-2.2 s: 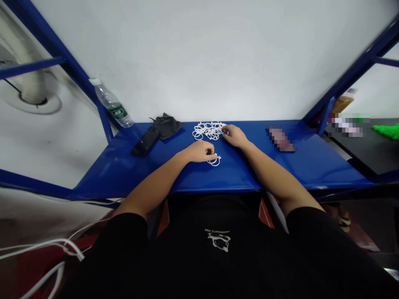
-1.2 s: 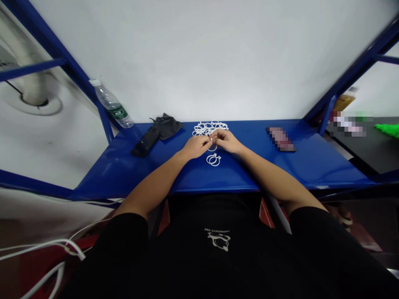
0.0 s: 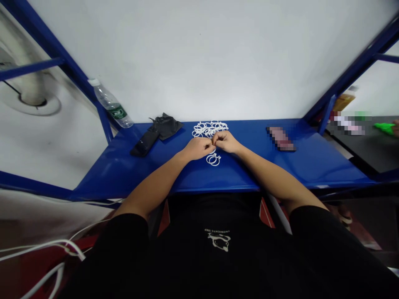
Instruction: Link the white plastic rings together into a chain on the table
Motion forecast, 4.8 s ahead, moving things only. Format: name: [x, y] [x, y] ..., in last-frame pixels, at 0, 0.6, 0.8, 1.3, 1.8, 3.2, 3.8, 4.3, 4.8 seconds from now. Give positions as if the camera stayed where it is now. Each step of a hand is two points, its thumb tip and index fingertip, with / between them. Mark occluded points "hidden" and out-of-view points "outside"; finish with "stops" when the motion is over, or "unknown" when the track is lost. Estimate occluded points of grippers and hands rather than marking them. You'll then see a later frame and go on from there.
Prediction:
white plastic ring: hidden hidden [213, 137] [211, 142] [211, 142] [213, 148] [213, 151] [215, 156] hidden
left hand: [213, 146]/[207, 151] [215, 149]/[209, 153] [213, 145]/[212, 145] [210, 138]/[207, 144] [213, 143]/[210, 146] [211, 143]/[207, 149] [214, 146]/[209, 151] [217, 156]/[210, 157] [214, 143]/[210, 146]
right hand: [214, 144]/[215, 144] [219, 139]/[214, 136] [217, 136]/[216, 136] [212, 138]/[211, 138] [218, 140]/[211, 137] [213, 143]/[212, 144] [216, 143]/[214, 146] [223, 133]/[219, 128] [221, 131]/[220, 131]

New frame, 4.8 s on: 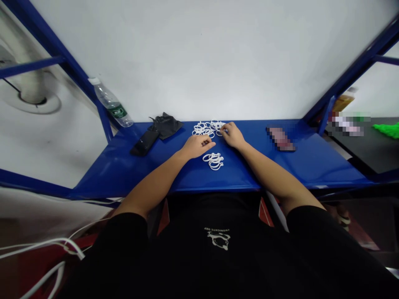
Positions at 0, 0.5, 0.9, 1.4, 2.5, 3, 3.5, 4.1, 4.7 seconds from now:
white plastic ring: [219, 132] [208, 135] [207, 137] [206, 142] [217, 151] stops
white plastic ring: hidden hidden hidden hidden [221, 139] [217, 139] [212, 142] [212, 146] hidden
left hand: [214, 143]/[210, 146] [206, 136]/[208, 129] [204, 137]/[207, 136] [200, 138]/[206, 140] [209, 145]/[211, 146] [211, 140]/[209, 142] [210, 141]/[207, 146] [211, 143]/[210, 147] [209, 140]/[209, 142]
right hand: [221, 131]/[220, 131] [210, 139]/[207, 141] [208, 143]/[207, 146] [206, 147]/[204, 149] [218, 137]/[219, 137] [216, 135]/[215, 136] [212, 139]/[209, 139] [215, 142]/[214, 143] [225, 133]/[220, 124]

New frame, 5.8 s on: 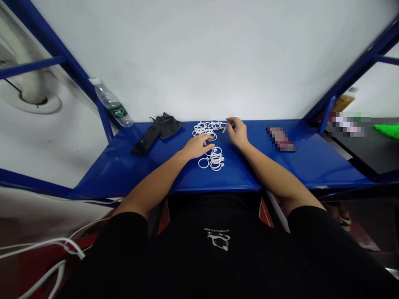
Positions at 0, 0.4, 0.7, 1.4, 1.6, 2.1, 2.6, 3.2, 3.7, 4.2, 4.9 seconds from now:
white plastic ring: [224, 127] [211, 142] [211, 141] [213, 145] [212, 139] hidden hidden hidden hidden hidden hidden
white plastic ring: hidden hidden hidden hidden hidden [210, 137] [210, 140] [209, 142] [208, 140] [211, 151] hidden
left hand: [212, 145]/[213, 140] [210, 138]/[208, 144] [210, 138]/[204, 144] [214, 143]/[208, 148] [212, 141]/[207, 145] [210, 140]/[210, 142] [208, 138]/[211, 135] [206, 139]/[211, 138] [205, 140]/[210, 138] [214, 147]/[212, 149] [205, 137]/[209, 132]
right hand: [227, 124]/[225, 120] [212, 135]/[207, 131] [211, 137]/[210, 138] [216, 141]/[213, 145] [219, 137]/[211, 135] [216, 141]/[212, 142] [211, 138]/[212, 137] [210, 140]/[210, 140] [214, 140]/[208, 137] [214, 142]/[215, 141] [210, 140]/[213, 142]

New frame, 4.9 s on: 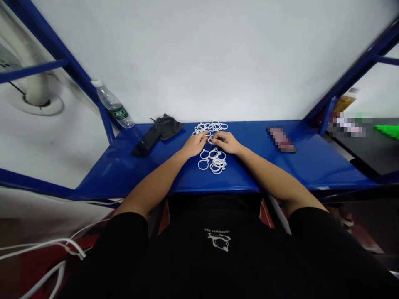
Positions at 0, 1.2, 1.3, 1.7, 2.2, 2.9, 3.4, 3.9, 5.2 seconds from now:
white plastic ring: [209, 137] [206, 140] [206, 141] [207, 142] [209, 142] [208, 142] [205, 144] [209, 143] [212, 150]
left hand: [205, 138]/[210, 133] [204, 134]/[210, 129] [203, 135]/[210, 130] [203, 137]/[211, 134] [204, 139]/[209, 130] [207, 141]/[212, 140] [202, 141]/[210, 144] [206, 141]/[211, 137] [206, 139]/[207, 141]
right hand: [211, 141]/[214, 142] [216, 141]/[211, 140] [216, 141]/[212, 142] [219, 140]/[211, 135] [218, 140]/[211, 140] [217, 141]/[212, 141] [218, 141]/[213, 141] [218, 141]/[215, 143] [223, 135]/[222, 125]

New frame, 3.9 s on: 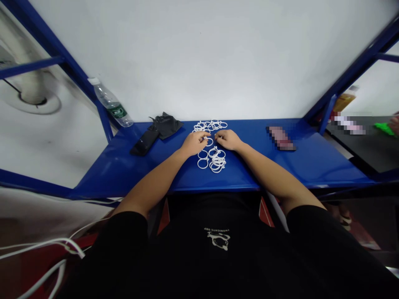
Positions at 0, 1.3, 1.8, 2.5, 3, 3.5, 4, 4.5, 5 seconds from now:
white plastic ring: [223, 125] [223, 128] [222, 134] [218, 140] [212, 140] [212, 140] [212, 140] [213, 144] [213, 145]
left hand: [205, 140]/[210, 135] [206, 138]/[207, 140] [200, 140]/[200, 134] [204, 140]/[200, 131] [199, 135]/[202, 133] [210, 140]/[209, 140] [209, 138]/[210, 136] [211, 147]/[214, 146] [201, 137]/[204, 134]
right hand: [218, 140]/[215, 142] [223, 134]/[221, 124] [223, 136]/[218, 135] [219, 140]/[217, 144] [218, 143]/[210, 140] [213, 139]/[210, 139] [216, 136]/[210, 134] stops

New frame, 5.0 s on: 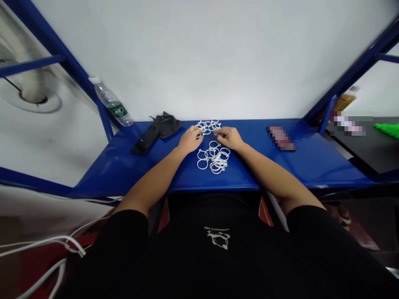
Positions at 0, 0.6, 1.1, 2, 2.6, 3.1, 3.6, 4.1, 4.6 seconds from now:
white plastic ring: hidden [198, 134] [198, 133] [199, 130] [203, 133] [209, 138] [205, 146] stops
white plastic ring: hidden hidden hidden hidden hidden hidden [215, 127] [214, 136] [212, 137]
right hand: [218, 136]/[212, 135] [219, 136]/[215, 135] [220, 136]/[218, 140] [220, 138]/[218, 142] [221, 139]/[219, 142] [221, 138]/[216, 141] [221, 135]/[213, 127] [220, 135]/[214, 132] [225, 133]/[218, 128]

